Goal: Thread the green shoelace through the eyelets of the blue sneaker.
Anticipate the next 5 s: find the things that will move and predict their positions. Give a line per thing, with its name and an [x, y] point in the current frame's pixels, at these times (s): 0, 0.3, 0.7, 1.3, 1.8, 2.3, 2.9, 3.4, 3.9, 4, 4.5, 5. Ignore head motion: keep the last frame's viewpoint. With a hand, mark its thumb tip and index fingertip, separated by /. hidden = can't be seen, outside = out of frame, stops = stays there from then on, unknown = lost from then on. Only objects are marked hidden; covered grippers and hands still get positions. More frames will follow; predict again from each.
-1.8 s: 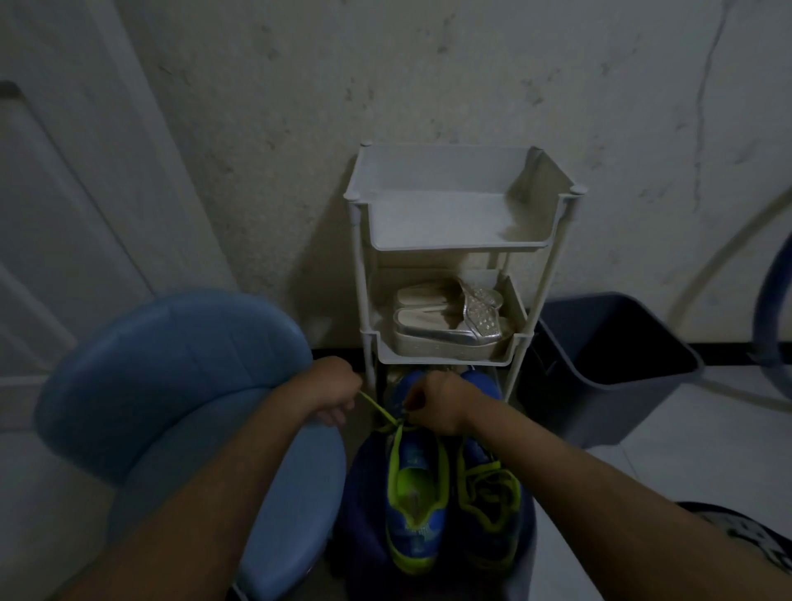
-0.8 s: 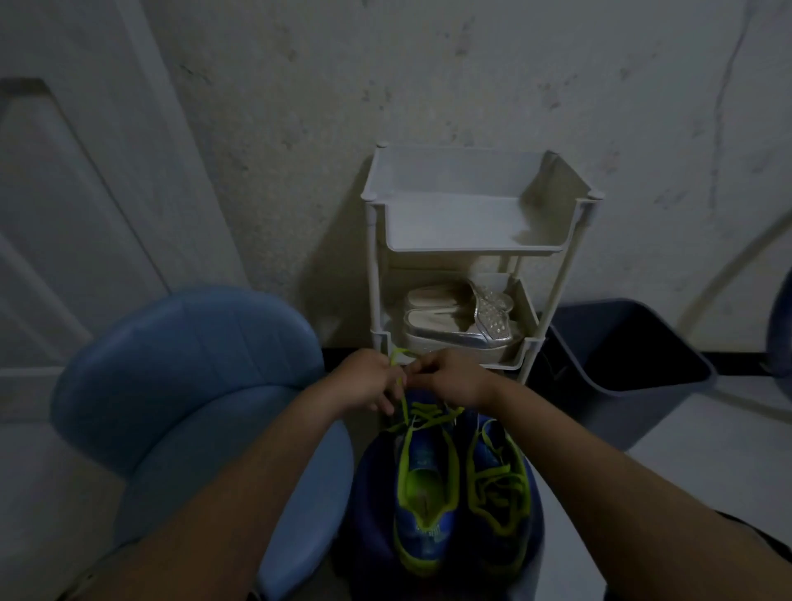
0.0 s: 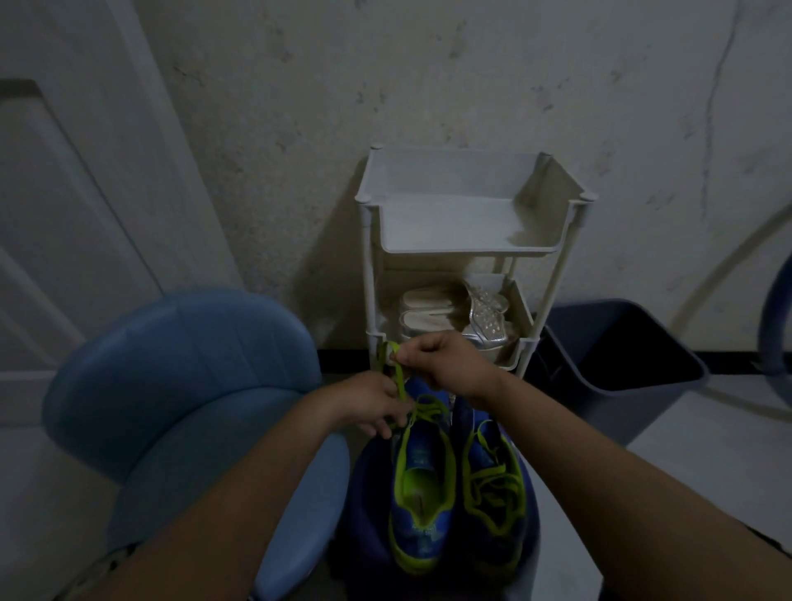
green shoelace: [402, 390] [398, 403] [385, 409] [382, 428] [379, 458] [381, 434] [404, 420] [411, 413] [409, 410] [399, 409] [413, 421] [386, 420]
left hand: [413, 404]/[412, 414] [394, 390]/[402, 412] [346, 363]/[355, 372] [352, 394]/[359, 406] [367, 455]/[346, 445] [371, 438]/[362, 450] [405, 372]/[414, 370] [429, 365]/[431, 379] [401, 355]/[399, 372] [369, 346]/[373, 362] [441, 389]/[461, 373] [352, 356]/[351, 370]
right hand: [400, 354]/[398, 361] [416, 406]/[401, 385] [434, 440]/[413, 390] [436, 432]/[411, 396] [392, 417]/[395, 403] [388, 412]/[390, 416] [402, 348]/[410, 336] [426, 370]/[431, 370] [435, 378]/[447, 394] [443, 384]/[457, 401] [438, 385]/[446, 391] [448, 387]/[453, 395]

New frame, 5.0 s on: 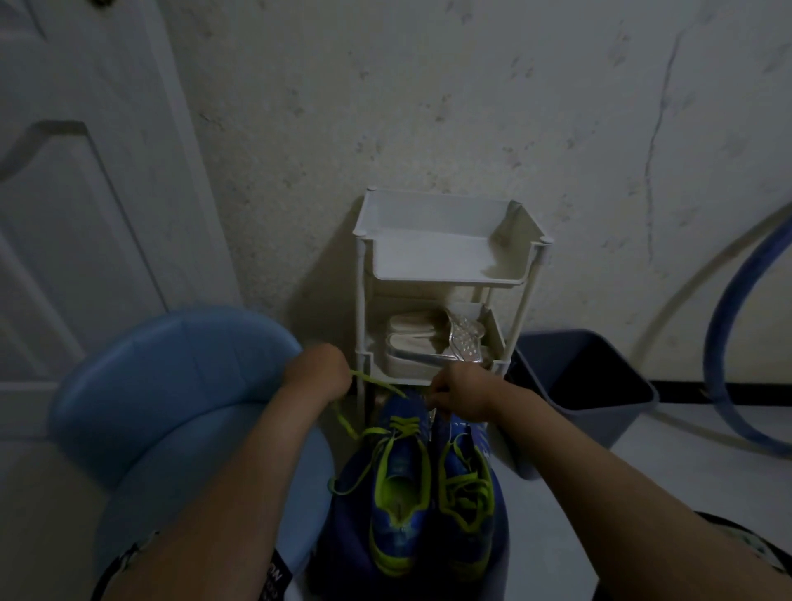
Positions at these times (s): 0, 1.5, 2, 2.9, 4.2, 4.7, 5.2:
green shoelace: [371, 427] [393, 427] [401, 431] [416, 429] [433, 403] [411, 420] [427, 393]
left hand: [343, 370]/[341, 382] [406, 408]/[418, 397] [401, 415]/[401, 424] [410, 437]/[406, 443] [428, 413]/[418, 427] [427, 371]/[431, 376] [431, 407]/[426, 417]
right hand: [427, 399]/[432, 407] [404, 403]/[414, 404] [414, 438]/[434, 418] [430, 434]/[441, 435] [446, 359]/[444, 371] [429, 412]/[428, 419] [434, 354]/[432, 367]

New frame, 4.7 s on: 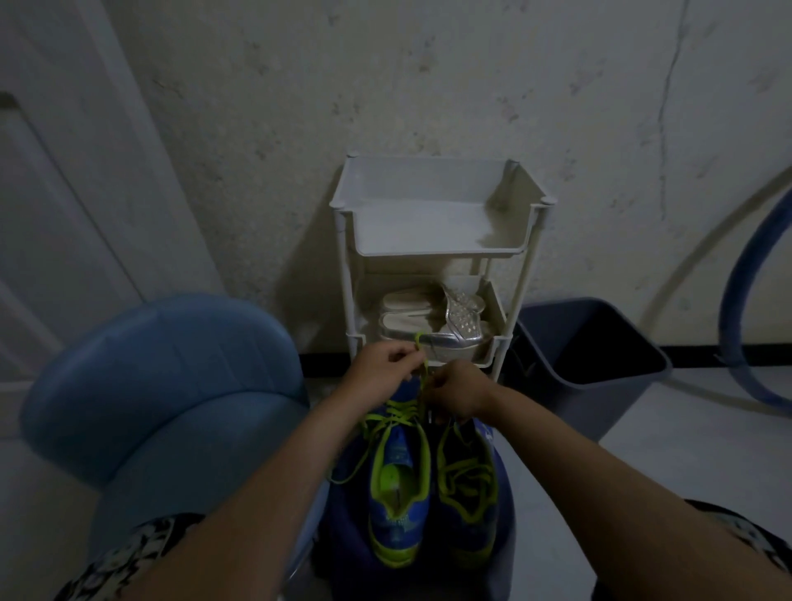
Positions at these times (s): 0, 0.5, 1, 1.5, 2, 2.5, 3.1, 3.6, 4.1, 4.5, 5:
green shoelace: [406, 406] [422, 376] [407, 405] [406, 407] [400, 407] [395, 366] [403, 408] [404, 412] [394, 413] [390, 415] [385, 418]
left hand: [420, 353]/[425, 358] [427, 390]/[421, 402] [414, 358]/[417, 366] [381, 350]/[396, 344] [399, 352]/[403, 357] [325, 358]/[328, 376] [392, 381]/[382, 394] [400, 383]/[391, 395] [389, 435]/[383, 437] [377, 433]/[375, 434] [380, 429]/[377, 432]
right hand: [425, 396]/[425, 404] [427, 334]/[425, 349] [414, 389]/[419, 403] [419, 350]/[411, 369] [398, 352]/[399, 374] [445, 367]/[452, 373] [407, 384]/[403, 390] [404, 389]/[404, 393] [406, 414]/[412, 417] [399, 420]/[407, 419] [392, 418]/[403, 422]

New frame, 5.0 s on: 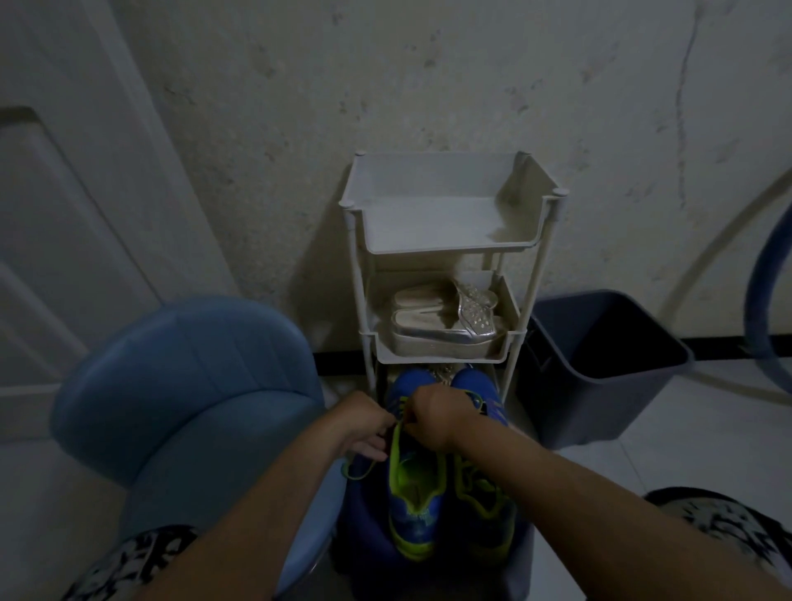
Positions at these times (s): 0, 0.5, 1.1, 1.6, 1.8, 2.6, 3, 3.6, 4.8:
green shoelace: [400, 415] [388, 425] [384, 408] [378, 398] [377, 390] [381, 408] [358, 407] [353, 450] [401, 398]
left hand: [395, 426]/[392, 429] [368, 417]/[373, 426] [375, 420]/[375, 405] [358, 368]/[366, 382] [356, 353]/[363, 367] [367, 380]/[379, 395] [329, 367]/[338, 377] [306, 447]/[297, 399] [400, 352]/[400, 361]
right hand: [407, 415]/[418, 419] [405, 418]/[412, 417] [377, 386]/[381, 395] [382, 390]/[376, 389] [381, 396]/[383, 399] [385, 393]/[380, 395] [396, 410]/[395, 407] [386, 416]/[388, 405] [426, 346]/[409, 331]

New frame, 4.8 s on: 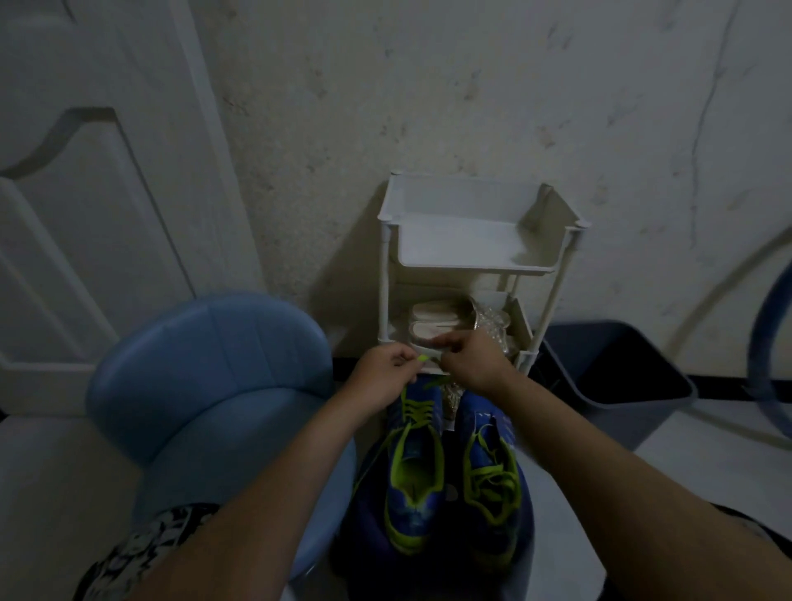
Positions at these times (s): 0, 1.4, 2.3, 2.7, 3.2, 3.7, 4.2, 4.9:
green shoelace: [418, 403] [419, 417] [427, 414] [429, 413] [429, 413] [433, 417] [443, 415] [440, 413]
left hand: [421, 359]/[421, 368] [429, 396]/[439, 388] [417, 421]/[414, 433] [422, 426]/[411, 440] [429, 432]/[428, 436] [414, 422]/[413, 427] [419, 437]/[408, 419] [414, 444]/[414, 405]
right hand: [446, 356]/[429, 341] [427, 396]/[426, 404] [442, 429]/[450, 430] [446, 428]/[454, 430] [441, 424]/[448, 431] [465, 398]/[463, 413] [479, 366]/[465, 368] [463, 371]/[468, 384]

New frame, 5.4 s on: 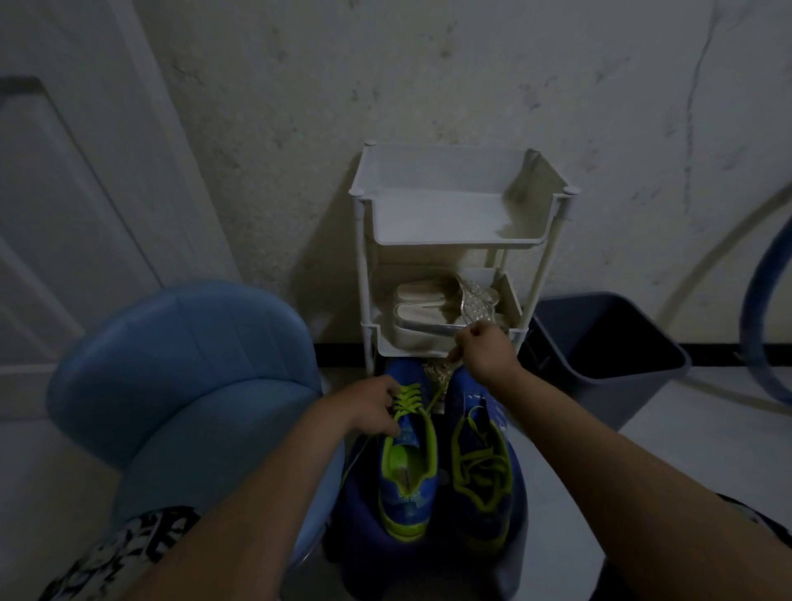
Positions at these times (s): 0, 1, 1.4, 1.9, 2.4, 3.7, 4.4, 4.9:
green shoelace: [431, 399] [419, 359] [413, 395] [399, 397] [396, 398] [394, 400] [381, 391] [380, 380]
left hand: [401, 433]/[399, 391] [400, 355]/[401, 351] [406, 424]/[388, 422] [397, 422]/[382, 417] [396, 419]/[383, 418] [383, 423]/[385, 424] [362, 363]/[370, 370] [376, 377]/[379, 389]
right hand: [464, 332]/[458, 348] [465, 330]/[450, 314] [419, 371]/[423, 374] [402, 411]/[412, 404] [395, 410]/[407, 410] [399, 416]/[409, 413] [381, 403]/[387, 407] [386, 347]/[385, 354]

